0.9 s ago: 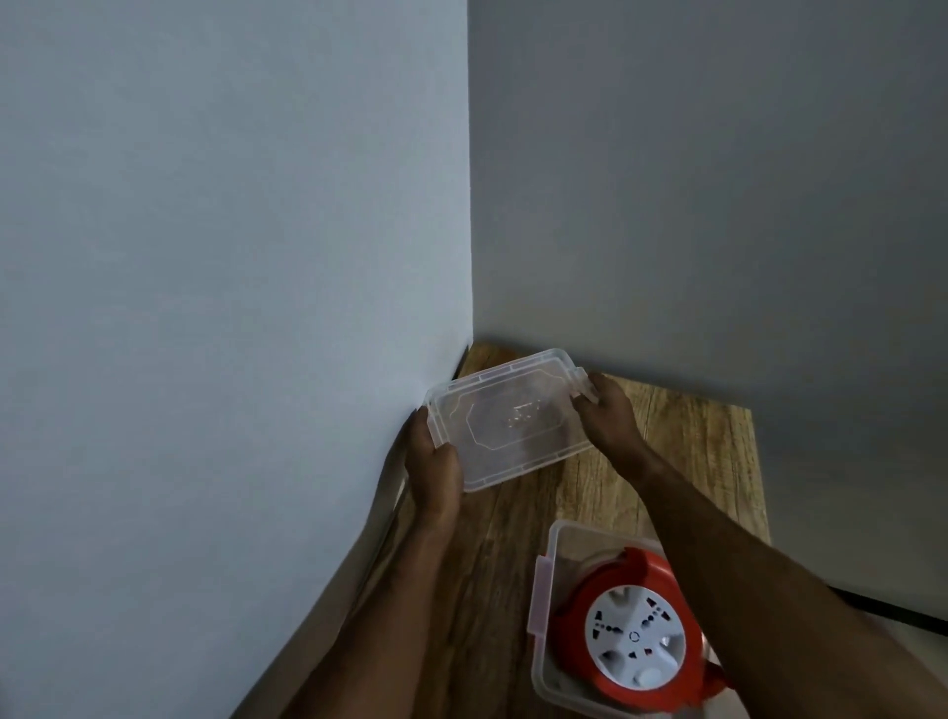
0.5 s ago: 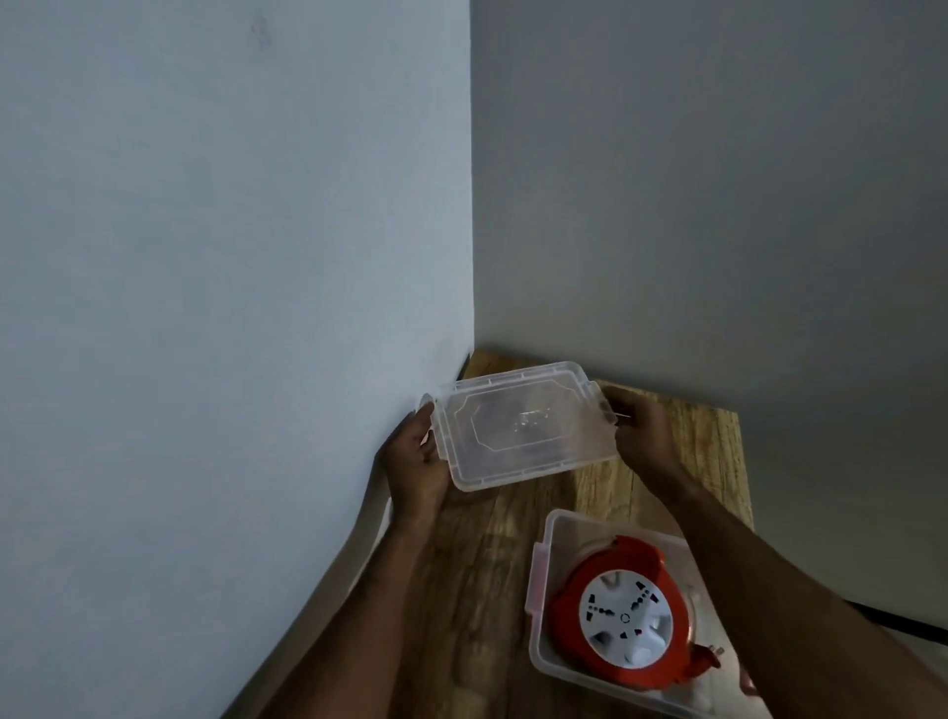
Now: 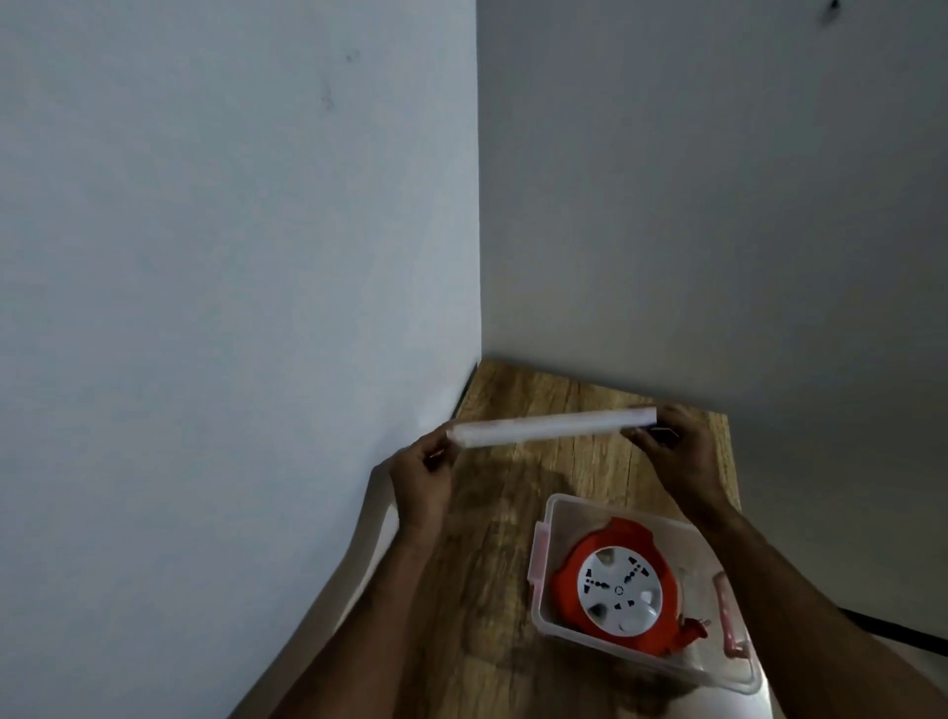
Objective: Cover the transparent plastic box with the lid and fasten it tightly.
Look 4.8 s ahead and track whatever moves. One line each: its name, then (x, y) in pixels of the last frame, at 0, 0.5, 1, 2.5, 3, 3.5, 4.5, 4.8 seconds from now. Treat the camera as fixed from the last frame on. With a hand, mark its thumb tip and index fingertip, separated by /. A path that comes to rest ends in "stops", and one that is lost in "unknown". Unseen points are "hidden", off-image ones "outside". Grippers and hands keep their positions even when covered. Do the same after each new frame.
transparent plastic lid: (552, 427) (605, 515) (637, 577) (551, 559) (551, 554) stops
transparent plastic box with red latches: (643, 596) (643, 596) (634, 588) (551, 568) stops
left hand: (457, 448)/(453, 425) (513, 500)/(511, 522) (552, 549)/(544, 563) (470, 531)/(467, 529) (477, 525)/(470, 524) (473, 523)/(453, 508) (544, 548)/(523, 496) (498, 524)/(472, 486)
right hand: (630, 435)/(631, 414) (694, 499)/(705, 492) (731, 566)/(744, 571) (646, 551)/(632, 564) (645, 545)/(632, 555) (638, 538)/(626, 537) (581, 552)/(623, 515) (561, 558)/(575, 513)

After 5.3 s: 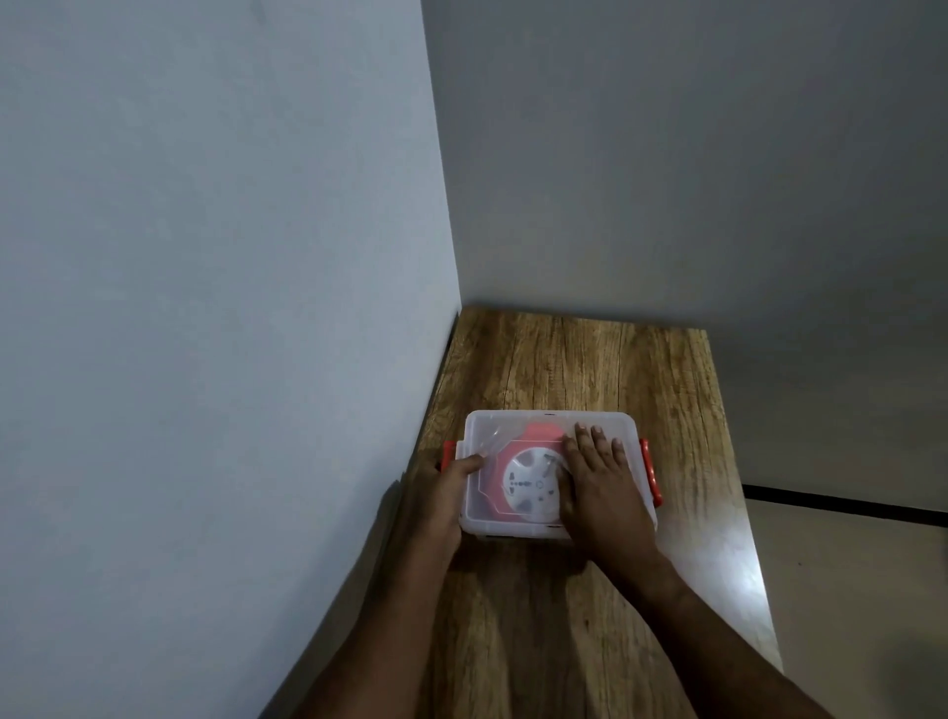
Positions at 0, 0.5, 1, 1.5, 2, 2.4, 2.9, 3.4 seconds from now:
transparent plastic lid: (554, 471) (554, 472) (555, 473) (553, 474) (556, 476) (556, 440) (565, 351) (572, 315)
transparent plastic box with red latches: (552, 485) (553, 484) (555, 485) (553, 487) (554, 488) (554, 451) (564, 363) (570, 328)
left hand: (490, 451)/(468, 452) (502, 464)/(462, 422) (550, 479)/(521, 437) (526, 484)/(499, 438) (497, 453)/(476, 452) (499, 426)/(487, 422) (515, 336)/(511, 336) (529, 301)/(527, 305)
right hand: (564, 473)/(572, 436) (562, 474)/(571, 436) (554, 499)/(584, 441) (592, 455)/(622, 426) (603, 464)/(627, 442) (606, 430)/(623, 412) (609, 342)/(622, 334) (612, 306)/(622, 303)

